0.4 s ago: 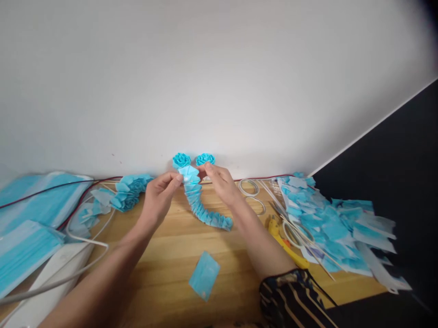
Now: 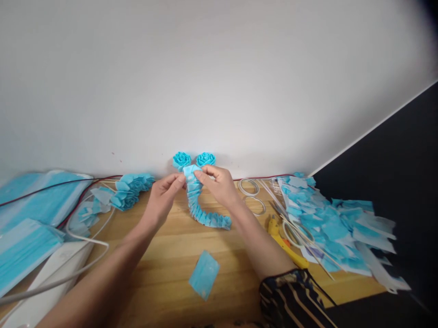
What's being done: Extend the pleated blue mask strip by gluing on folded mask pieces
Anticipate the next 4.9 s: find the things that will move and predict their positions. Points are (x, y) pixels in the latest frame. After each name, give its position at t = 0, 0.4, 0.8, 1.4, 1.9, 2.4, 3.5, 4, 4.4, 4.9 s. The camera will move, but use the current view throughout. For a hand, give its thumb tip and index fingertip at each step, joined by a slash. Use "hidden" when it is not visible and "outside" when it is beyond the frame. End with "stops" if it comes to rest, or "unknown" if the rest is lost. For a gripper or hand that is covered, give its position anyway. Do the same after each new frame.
long pleated blue mask strip: (195, 209) (194, 208) (195, 209) (194, 210) (194, 208) (193, 210) (194, 207) (194, 208) (206, 207) (250, 155)
left hand: (185, 177)/(187, 186) (186, 179)/(186, 185) (187, 180)/(188, 185) (193, 185)/(193, 190) (187, 178)/(187, 186) (189, 181)/(191, 186) (190, 180)/(189, 182) (187, 181)/(187, 184) (183, 182)/(196, 181) (195, 245)/(196, 246)
right hand: (195, 172)/(200, 182) (197, 169)/(198, 181) (199, 167)/(200, 180) (196, 170)/(200, 180) (196, 168)/(199, 181) (197, 167)/(200, 179) (197, 168)/(202, 180) (195, 175)/(200, 185) (209, 180)/(209, 186) unknown

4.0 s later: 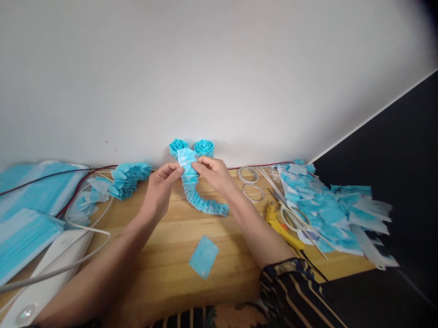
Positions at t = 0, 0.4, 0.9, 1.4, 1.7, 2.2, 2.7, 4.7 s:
long pleated blue mask strip: (192, 195) (204, 193) (250, 126) (253, 190) (254, 226) (189, 222) stops
small rectangular blue mask piece: (204, 257) (204, 257) (204, 257) (205, 260) (162, 239) (155, 250) stops
left hand: (184, 168)/(184, 172) (179, 167)/(193, 167) (194, 231)/(196, 232) (203, 238)/(202, 241) (169, 218)/(166, 224) (177, 192)/(183, 189) (190, 190)/(190, 193) (163, 181)/(164, 191)
right hand: (192, 162)/(198, 172) (206, 164)/(207, 171) unknown

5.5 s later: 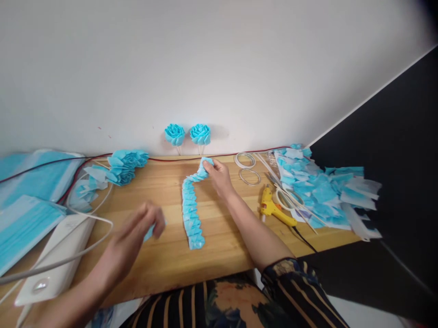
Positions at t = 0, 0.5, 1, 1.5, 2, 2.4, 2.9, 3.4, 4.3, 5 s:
right hand: (204, 162)/(204, 169) (201, 164)/(203, 171) (200, 165)/(203, 176) (205, 161)/(198, 169) (197, 167)/(196, 173) (200, 165)/(194, 172) (199, 165)/(195, 173) stops

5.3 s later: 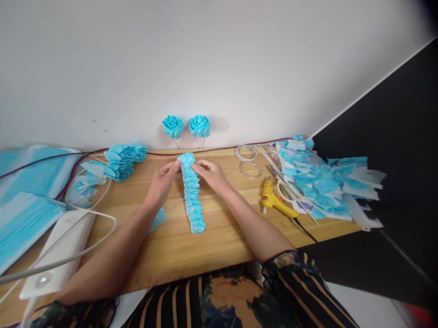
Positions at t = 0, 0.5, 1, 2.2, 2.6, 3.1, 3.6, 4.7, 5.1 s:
long pleated blue mask strip: (192, 189) (192, 184) (193, 179) (190, 170) (189, 167) (188, 166) stops
left hand: (181, 162)/(187, 169) (182, 164)/(183, 171) (186, 167)/(186, 172) (185, 165)/(188, 171) (182, 164)/(184, 169) (185, 167)/(187, 165) (185, 168)/(184, 167) (185, 168)/(184, 159) (182, 166)/(183, 158)
right hand: (192, 166)/(193, 172) (195, 163)/(195, 174) (196, 161)/(197, 172) (194, 164)/(197, 172) (200, 158)/(194, 170) (193, 166)/(196, 173) (193, 165)/(199, 175) (193, 165)/(191, 171) (192, 170)/(191, 173)

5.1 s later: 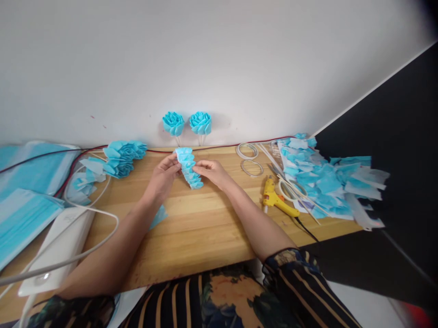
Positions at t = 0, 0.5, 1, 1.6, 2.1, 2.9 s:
long pleated blue mask strip: (187, 161) (189, 160) (187, 158) (182, 156) (185, 156) (176, 152)
left hand: (183, 164)/(183, 156) (187, 167)/(186, 156) (182, 160)/(184, 153) (185, 166)/(182, 149) (188, 169)/(183, 148) (181, 163)/(174, 144)
right hand: (192, 168)/(192, 171) (197, 160)/(195, 168) (195, 164)/(193, 167) (195, 163)/(191, 169) (195, 162)/(194, 168) (188, 175)/(190, 178)

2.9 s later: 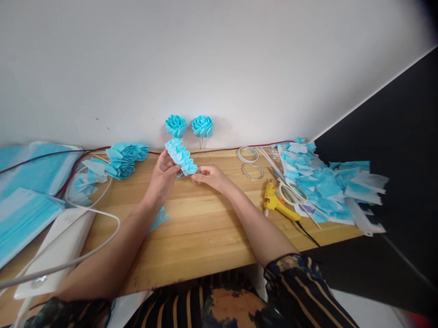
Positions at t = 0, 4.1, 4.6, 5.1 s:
long pleated blue mask strip: (178, 154) (192, 173) (170, 199) (166, 196)
left hand: (183, 165)/(176, 146) (205, 186)/(195, 172) (172, 220)/(165, 205) (162, 209)/(157, 195)
right hand: (189, 177)/(192, 181) (296, 308)/(285, 297) (210, 192)/(209, 171) (209, 293)/(190, 247)

